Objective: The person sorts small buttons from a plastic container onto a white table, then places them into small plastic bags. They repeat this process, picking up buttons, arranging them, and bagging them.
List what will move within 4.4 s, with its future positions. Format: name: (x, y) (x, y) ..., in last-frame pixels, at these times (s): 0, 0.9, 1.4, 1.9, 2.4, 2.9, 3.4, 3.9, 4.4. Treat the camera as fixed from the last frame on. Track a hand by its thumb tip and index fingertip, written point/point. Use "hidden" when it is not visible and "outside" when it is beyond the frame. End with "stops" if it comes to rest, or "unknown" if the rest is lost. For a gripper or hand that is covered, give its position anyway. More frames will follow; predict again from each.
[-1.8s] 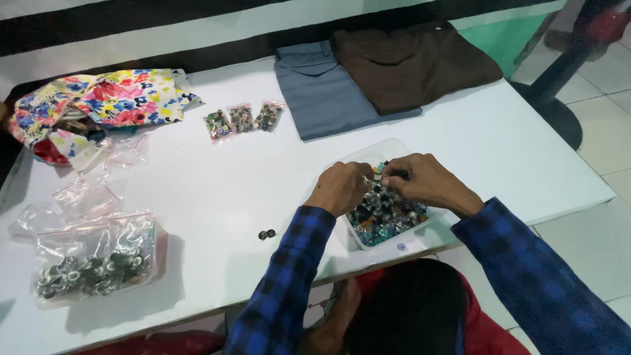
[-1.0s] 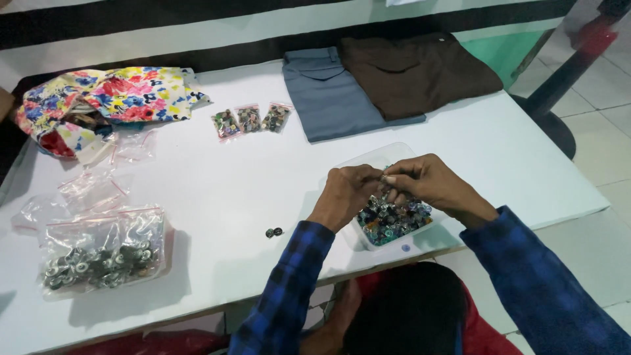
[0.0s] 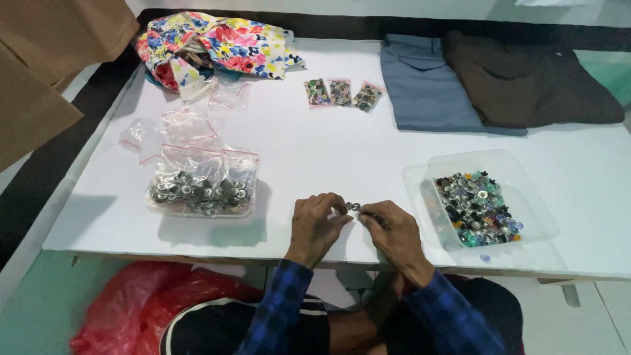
left hand: (349, 217)/(345, 210) (346, 215)/(343, 205) (345, 215)/(342, 202) (345, 218)/(340, 197) (343, 206)/(340, 196) (387, 204)/(384, 197) (443, 185)/(451, 173) (456, 186)/(456, 179) (449, 185)/(450, 180)
right hand: (361, 216)/(360, 209) (353, 210)/(355, 198) (354, 209)/(353, 197) (357, 213)/(357, 197) (368, 211)/(369, 199) (435, 212)/(438, 199) (463, 185)/(454, 180) (465, 178)/(461, 179) (472, 182)/(461, 179)

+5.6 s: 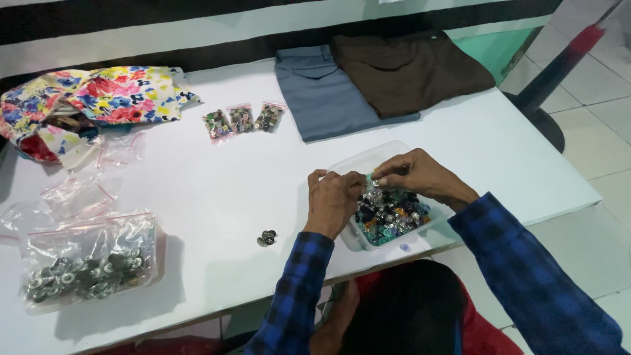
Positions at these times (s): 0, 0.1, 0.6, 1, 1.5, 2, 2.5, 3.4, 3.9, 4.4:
small metallic button: hidden hidden (367, 180) (334, 208) (256, 252) (255, 249) stops
small metallic button: (371, 177) (371, 178) (370, 177) (340, 203) (273, 247) (269, 246) (271, 243) (269, 243) (268, 245) (267, 249)
left hand: (360, 189)/(365, 181) (359, 190)/(365, 182) (360, 184)/(364, 183) (327, 205)/(329, 213) (257, 258)/(253, 253) (258, 256)/(249, 244) (260, 255)/(251, 244) (258, 254)/(249, 242) (259, 256)/(249, 244) (254, 256)/(244, 245)
right hand: (380, 184)/(372, 176) (379, 183)/(371, 175) (369, 176)/(365, 174) (344, 212)/(339, 197) (276, 247)/(274, 238) (275, 251)/(270, 233) stops

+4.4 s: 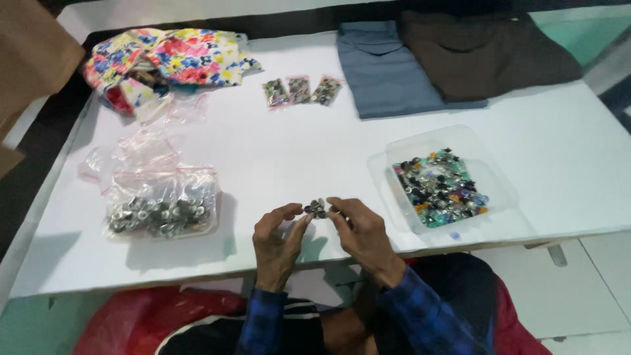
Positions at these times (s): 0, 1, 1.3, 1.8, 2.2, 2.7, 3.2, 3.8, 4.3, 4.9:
small metallic button: hidden hidden hidden hidden (428, 162) (425, 182) (309, 222) (304, 215) stops
small metallic button: hidden hidden hidden hidden (438, 158) (431, 180) (333, 213) (323, 212) (328, 210) (329, 208)
left hand: (309, 217)/(301, 206) (419, 171)/(423, 159) (423, 172)/(429, 164) (423, 168)/(422, 169) (423, 169)/(424, 170) (421, 184)/(422, 186) (308, 227)/(308, 222) (309, 220)/(303, 210) (313, 223)/(304, 213) (301, 240)/(294, 221)
right hand: (330, 212)/(329, 198) (434, 166)/(429, 166) (438, 166)/(434, 171) (437, 166)/(438, 160) (444, 163)/(442, 160) (440, 180)/(435, 170) (337, 212)/(334, 207) (326, 215)/(323, 201) (333, 218)/(330, 198) (335, 217)/(332, 197)

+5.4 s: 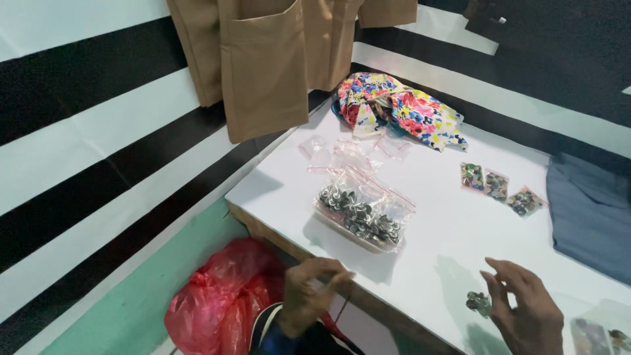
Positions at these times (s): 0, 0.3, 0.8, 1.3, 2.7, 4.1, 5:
small clear zip bag: (318, 152) (318, 152) (318, 152) (344, 148) (487, 312) (454, 334) outside
left hand: (353, 274)/(348, 277) (304, 185)/(304, 174) (314, 171)/(315, 169) (335, 140)/(338, 137) (466, 314)/(463, 311) outside outside
right hand: (486, 279)/(490, 261) (443, 221)/(444, 206) (422, 221)/(418, 199) (430, 201)/(427, 189) (552, 309)/(551, 286) unknown

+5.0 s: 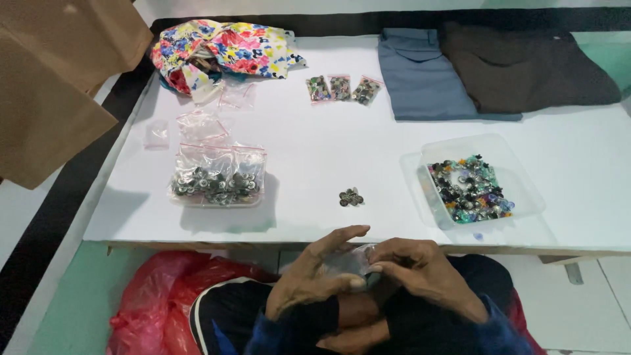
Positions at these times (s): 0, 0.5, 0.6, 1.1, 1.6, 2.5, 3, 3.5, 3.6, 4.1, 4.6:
small clear zip bag: (350, 264) (358, 279) (354, 274) (312, 202) (324, 197) (322, 188) (311, 192) (320, 192) (319, 194) (315, 194) (313, 190)
left hand: (364, 283)/(369, 231) (350, 279)/(346, 273) (352, 272)/(343, 267) (309, 208)/(310, 201) (320, 204)/(321, 200) (319, 193)/(319, 186) (304, 189)/(307, 186) (314, 189)/(318, 190) (315, 190)/(319, 190) (309, 189)/(311, 189) (308, 186)/(310, 187)
right hand: (374, 265)/(368, 263) (376, 277)/(367, 267) (373, 270)/(366, 261) (370, 202)/(366, 188) (360, 197)/(356, 190) (335, 182)/(331, 171) (355, 190)/(351, 177) (361, 197)/(358, 187) (359, 191)/(357, 181) (339, 181)/(333, 168) (358, 195)/(349, 192)

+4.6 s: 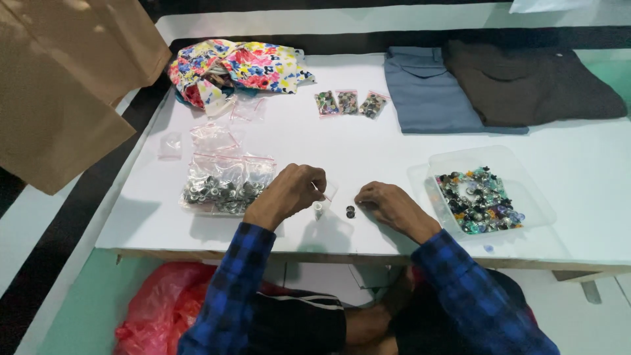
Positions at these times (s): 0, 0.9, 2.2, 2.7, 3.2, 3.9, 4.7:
dark round button: (350, 215) (350, 215) (326, 186) hidden hidden hidden hidden
dark round button: (350, 208) (350, 208) (328, 184) hidden hidden hidden hidden
left hand: (317, 196)/(320, 197) (321, 199)/(321, 199) (316, 195)/(316, 195) (318, 196)/(318, 192) (321, 196)/(316, 194) (333, 193)/(322, 176) (330, 193)/(325, 189)
right hand: (366, 206)/(357, 203) (338, 191)/(333, 175) (335, 190)/(324, 176) (337, 187)/(320, 167) (335, 185)/(327, 166) (339, 190)/(335, 178) (334, 188)/(330, 183)

